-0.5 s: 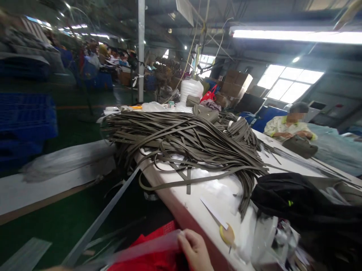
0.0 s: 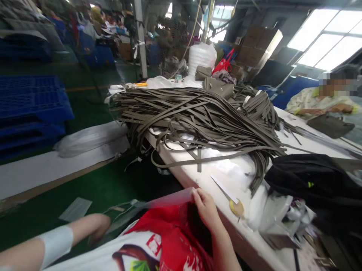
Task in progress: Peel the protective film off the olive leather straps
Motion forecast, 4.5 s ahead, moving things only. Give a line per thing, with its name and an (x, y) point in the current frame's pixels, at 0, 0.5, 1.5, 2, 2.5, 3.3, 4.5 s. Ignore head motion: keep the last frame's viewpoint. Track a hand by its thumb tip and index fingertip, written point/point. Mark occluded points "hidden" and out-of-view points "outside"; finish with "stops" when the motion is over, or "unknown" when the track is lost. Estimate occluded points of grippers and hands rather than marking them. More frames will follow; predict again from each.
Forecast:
translucent plastic film sleeve: (158, 202) (203, 197) (206, 203) (209, 206) (207, 207) (190, 182) (157, 150)
right hand: (193, 192)/(195, 203) (209, 194)/(204, 200) (229, 209)/(237, 202) (216, 204)/(214, 199) (207, 197)/(211, 206) (190, 189)/(188, 192) (163, 170)/(167, 167)

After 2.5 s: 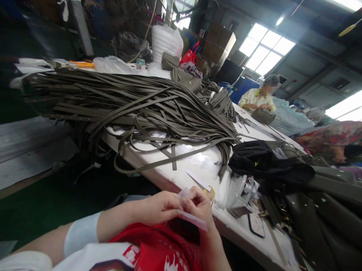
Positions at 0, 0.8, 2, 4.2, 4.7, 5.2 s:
translucent plastic film sleeve: (187, 209) (166, 187) (120, 156) (96, 151) (130, 186) (134, 171)
pair of olive leather straps: hidden hidden (142, 164) (158, 171) (153, 170) (193, 190)
left hand: (183, 216)/(181, 225) (164, 197)/(166, 199) (124, 156)/(128, 163) (106, 126)/(110, 133) (136, 192)/(135, 201) (131, 185)/(133, 192)
right hand: (186, 198)/(189, 206) (167, 194)/(165, 198) (133, 179)/(138, 174) unknown

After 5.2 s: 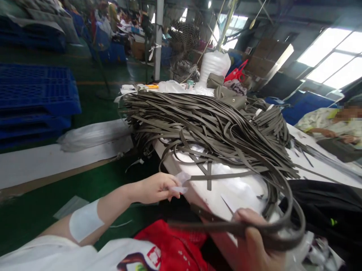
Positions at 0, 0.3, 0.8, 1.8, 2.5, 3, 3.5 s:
translucent plastic film sleeve: (181, 182) (186, 199) (188, 199) (179, 194) (177, 197) (179, 199) (184, 203)
pair of olive leather straps: (243, 228) (247, 212) (230, 202) (216, 200) (217, 203) (217, 204) (215, 206)
left hand: (177, 194)/(178, 202) (179, 209)/(182, 219) (188, 208)/(186, 221) (179, 202)/(177, 208) (181, 202)/(179, 217) (181, 206)/(178, 217) (182, 208)/(178, 216)
right hand: (246, 223)/(242, 215) (262, 205)/(255, 203) (239, 196)/(232, 194) (227, 197)/(218, 196) (232, 197)/(223, 198) (232, 197)/(223, 199) (226, 198)/(219, 201)

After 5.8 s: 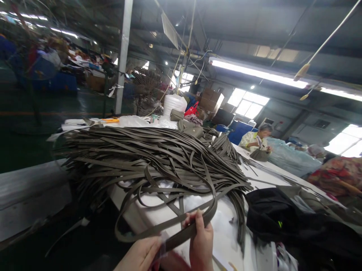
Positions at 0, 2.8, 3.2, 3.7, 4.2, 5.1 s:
translucent plastic film sleeve: (162, 245) (157, 266) (158, 255) (163, 251) (161, 259) (176, 246)
pair of olive leather straps: (187, 233) (188, 240) (178, 238) (178, 232) (184, 235) (194, 223)
left hand: (164, 240)/(159, 265) (158, 257)/outside (163, 244)/(154, 268) (165, 237)/(160, 264) (164, 245)/outside (178, 234)/(173, 257)
right hand: (197, 213)/(191, 221) (199, 214)/(188, 238) (173, 224)/(163, 233) (171, 225)/(157, 234) (200, 203)/(195, 215) (189, 219)/(179, 234)

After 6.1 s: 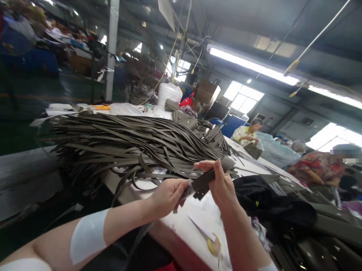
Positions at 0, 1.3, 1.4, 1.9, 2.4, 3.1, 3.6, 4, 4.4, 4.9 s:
translucent plastic film sleeve: (186, 193) (172, 206) (170, 207) (145, 222) (169, 213) (173, 220) (191, 213) (233, 202) (256, 203) (259, 226)
pair of olive leather straps: (204, 181) (193, 191) (190, 193) (161, 206) (202, 186) (213, 185) (242, 171) (264, 185) (301, 188) (325, 220)
left hand: (190, 182)/(182, 201) (59, 261)/(54, 260) unknown

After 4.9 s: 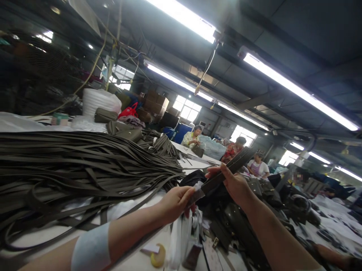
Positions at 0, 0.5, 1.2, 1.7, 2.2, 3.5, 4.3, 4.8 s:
translucent plastic film sleeve: (175, 213) (163, 230) (166, 234) (164, 235) (160, 238) (123, 245) (106, 245) (90, 180)
pair of olive leather straps: (208, 187) (211, 189) (218, 192) (214, 193) (195, 205) (138, 230) (127, 214) (90, 180)
left hand: (197, 188)/(195, 205) (202, 187)/(199, 205) (214, 188)/(209, 207) (217, 185)/(211, 202) (216, 179)/(210, 199) (180, 182)/(176, 194) (153, 183)/(160, 197) (39, 118)/(51, 123)
right hand: (223, 164)/(210, 169) (227, 162)/(212, 163) (247, 162)/(235, 161) (242, 166)/(225, 166) (228, 168)/(214, 166) (173, 190)/(172, 188) (157, 181)/(144, 189) unknown

